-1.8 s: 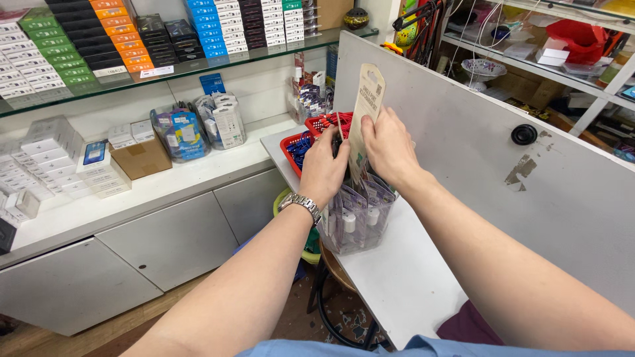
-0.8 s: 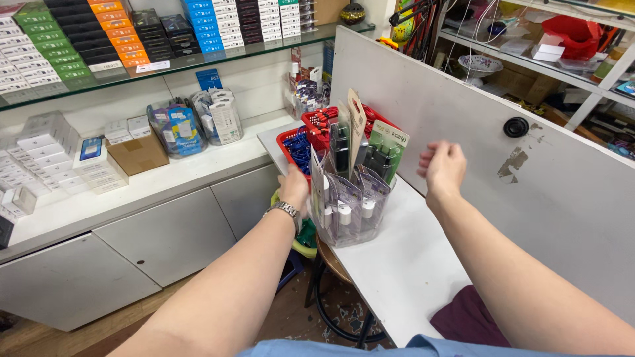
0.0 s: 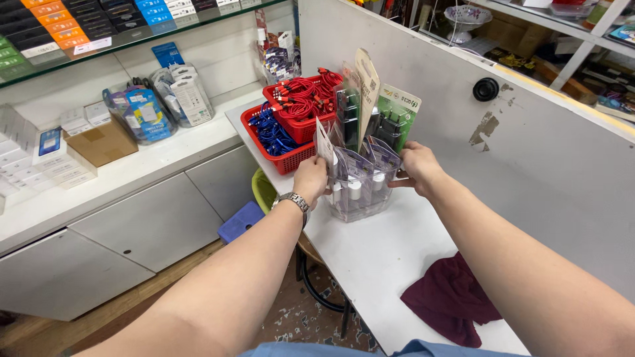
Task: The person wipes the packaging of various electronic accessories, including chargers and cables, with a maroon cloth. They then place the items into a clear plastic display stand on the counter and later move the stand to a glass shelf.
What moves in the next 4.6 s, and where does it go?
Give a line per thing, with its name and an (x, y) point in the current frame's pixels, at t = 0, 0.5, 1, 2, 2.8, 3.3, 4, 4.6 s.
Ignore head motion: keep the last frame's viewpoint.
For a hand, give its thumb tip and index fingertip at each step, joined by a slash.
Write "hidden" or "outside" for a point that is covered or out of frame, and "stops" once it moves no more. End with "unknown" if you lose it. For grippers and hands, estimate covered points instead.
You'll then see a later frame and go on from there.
clear tub of purple and green charger packs: (361, 182) (302, 188) (141, 184) (144, 144) (137, 127) stops
beige-backed accessory pack: (365, 99) (288, 91) (105, 91) (111, 95) stops
clear tub of dark purple charger packs: (281, 65) (281, 65) (281, 65) (281, 65) (281, 65) (281, 65) (295, 76) (286, 74)
left hand: (321, 159)/(330, 163) (257, 160)/(266, 162) (96, 167)/(112, 166) (95, 133)/(121, 139) (186, 123)/(202, 134) (237, 90)/(244, 101) (289, 81)/(293, 87) (281, 88)/(282, 92)
right hand: (402, 154)/(397, 145) (346, 146)/(341, 142) (188, 144)/(191, 138) (168, 129)/(172, 123) (181, 115)/(194, 112) (254, 87)/(262, 93) (306, 87)/(308, 89) (289, 91)/(291, 91)

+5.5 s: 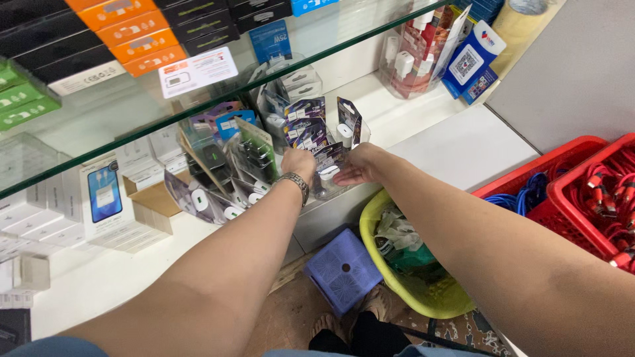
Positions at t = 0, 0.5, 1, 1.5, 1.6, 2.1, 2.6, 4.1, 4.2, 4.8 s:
clear tub of dark purple charger packs: (323, 144) (297, 131) stops
clear tub for red and orange charger packs: (412, 61) (412, 61) (412, 61) (408, 56) (405, 55) (407, 83) (395, 105) (405, 168) (398, 188) outside
red 20W charger pack: hidden hidden (412, 26) (408, 20) (409, 21) (409, 51) (396, 84) (419, 128) (410, 146) (456, 328)
left hand: (304, 154)/(292, 155) (361, 113)/(364, 104) (412, 82)/(403, 65) (416, 78)/(401, 53) (410, 69)/(398, 60) (396, 80)/(386, 82) (373, 110)/(371, 101) (366, 167)/(363, 160) (360, 191)/(356, 183) outside
right hand: (346, 157)/(338, 166) (365, 155)/(364, 164) (428, 80)/(431, 90) (422, 73)/(422, 49) (419, 73)/(419, 47) (407, 93)/(415, 91) (417, 129)/(399, 120) (493, 146)/(471, 134) (485, 164)/(458, 151) (528, 346)/(494, 317)

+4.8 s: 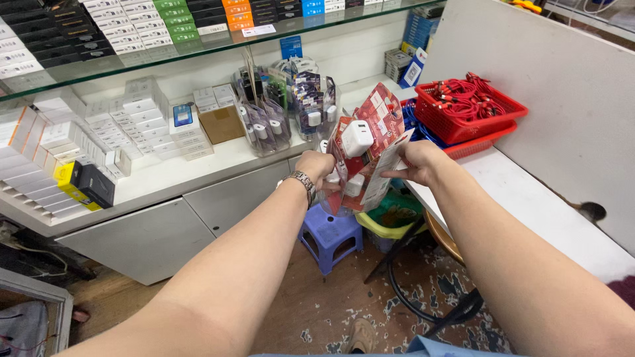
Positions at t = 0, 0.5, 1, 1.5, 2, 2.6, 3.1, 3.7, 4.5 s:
clear tub for red and orange charger packs: (359, 174) (446, 212) (505, 212) (508, 199) (545, 199) stops
maroon cloth: (623, 291) (623, 291) (623, 291) (623, 291) (623, 291) (623, 291) outside outside outside
red 20W charger pack: (361, 137) (472, 166) (542, 172) (546, 155) (583, 151) outside outside outside outside
left hand: (335, 163)/(333, 162) (422, 193)/(413, 194) (481, 194)/(467, 192) (486, 180)/(478, 186) (514, 171)/(510, 135) (597, 138)/(591, 122) outside/(620, 221) outside outside
right hand: (394, 147)/(385, 145) (508, 185)/(494, 177) (565, 183)/(552, 177) (570, 167)/(555, 157) (574, 173)/(588, 163) outside (622, 311)/(634, 274) outside outside

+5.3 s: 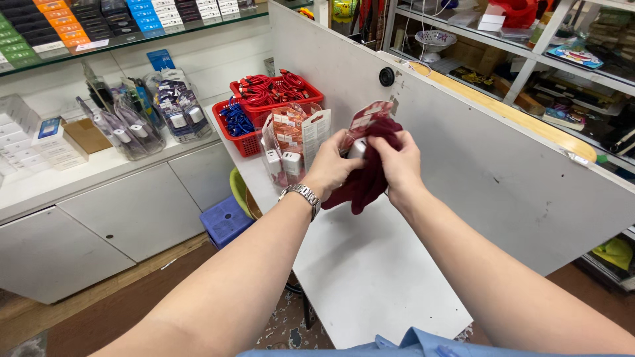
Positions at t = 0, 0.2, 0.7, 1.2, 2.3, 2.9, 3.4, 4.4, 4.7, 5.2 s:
maroon cloth: (369, 169) (374, 182) (391, 232) (374, 219) stops
red 20W charger pack: (361, 139) (348, 145) (349, 177) (332, 205) (317, 220) stops
orange 30W charger pack: (316, 132) (316, 132) (316, 132) (316, 132) (344, 87) (371, 92) (361, 206) (321, 193) stops
orange 30W charger pack: hidden hidden hidden hidden hidden hidden hidden (329, 117) (337, 141) (346, 192)
left hand: (366, 161)/(363, 137) (358, 153)/(353, 141) (355, 169)/(352, 166) (313, 173)/(316, 173) (346, 59)/(350, 61) (289, 94)/(294, 97) (299, 132)/(300, 126) (351, 79)/(354, 69) (353, 112)/(343, 101) (338, 141)/(344, 141)
right hand: (375, 134)/(384, 136) (379, 141)/(389, 139) (385, 195)/(382, 195) (349, 217)/(345, 214) (355, 107)/(357, 97) (375, 109)/(378, 101) (366, 204)/(366, 202) (330, 143)/(349, 129) (332, 154)/(363, 149) (344, 204)/(377, 189)

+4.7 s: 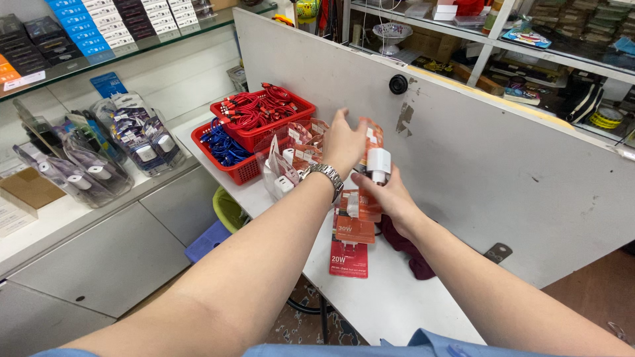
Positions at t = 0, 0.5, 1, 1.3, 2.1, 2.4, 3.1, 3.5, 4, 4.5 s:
clear tub for red and orange charger packs: (292, 167) (292, 167) (293, 181) (297, 181) (292, 169) (292, 169) (292, 169) (292, 169) (298, 175) (299, 174)
orange 30W charger pack: (373, 167) (370, 212) (382, 234) stops
red 20W charger pack: hidden hidden (273, 177) (280, 177) (349, 151) (352, 183) (348, 202) (329, 200) stops
bunch of orange and red charger packs: hidden hidden hidden hidden (295, 157) (295, 157) (295, 157) (295, 157) (279, 160) (295, 96)
left hand: (363, 123)/(346, 112) (351, 158)/(355, 156) (275, 147)/(275, 143) (270, 147)/(275, 147) (343, 141)/(348, 142) (344, 177)/(341, 175) (330, 192)/(331, 198) (276, 134)/(271, 130) (278, 148)/(277, 133) (300, 95)/(290, 96)
right hand: (355, 176)/(379, 162) (360, 222)/(388, 198) (297, 154)/(303, 147) (295, 171)/(302, 172) (395, 110)/(390, 119) (370, 192)/(364, 191) (364, 211)/(374, 190) (346, 142)/(355, 128) (309, 151)/(307, 144) (342, 79)/(340, 73)

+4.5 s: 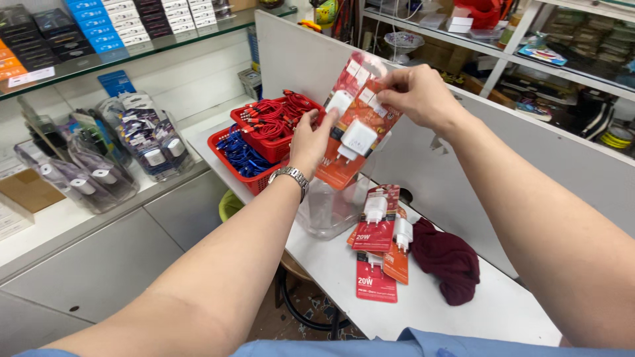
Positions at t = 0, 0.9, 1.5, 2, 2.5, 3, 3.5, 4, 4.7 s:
maroon cloth: (446, 260) (446, 260) (446, 260) (446, 260) (446, 260) (446, 260) (446, 260) (446, 260) (468, 277)
bunch of orange and red charger packs: (354, 121) (427, 227) (420, 224) (397, 216) (399, 227) stops
red 20W charger pack: hidden (314, 185) (314, 185) (314, 185) (322, 188) (308, 144) (376, 92) (400, 179) (393, 189)
left hand: (334, 110)/(319, 110) (424, 231)/(381, 197) (418, 235)/(373, 203) (390, 210)/(374, 193) (302, 161)/(298, 161) (312, 133)/(306, 135) (406, 87)/(395, 50) (416, 201)/(405, 187) (413, 205)/(402, 202)
right hand: (383, 98)/(379, 91) (428, 191)/(423, 190) (420, 220)/(428, 188) (388, 204)/(400, 182) (312, 183)/(312, 181) (321, 153)/(321, 149) (400, 90)/(396, 88) (425, 168)/(413, 169) (461, 268)/(469, 255)

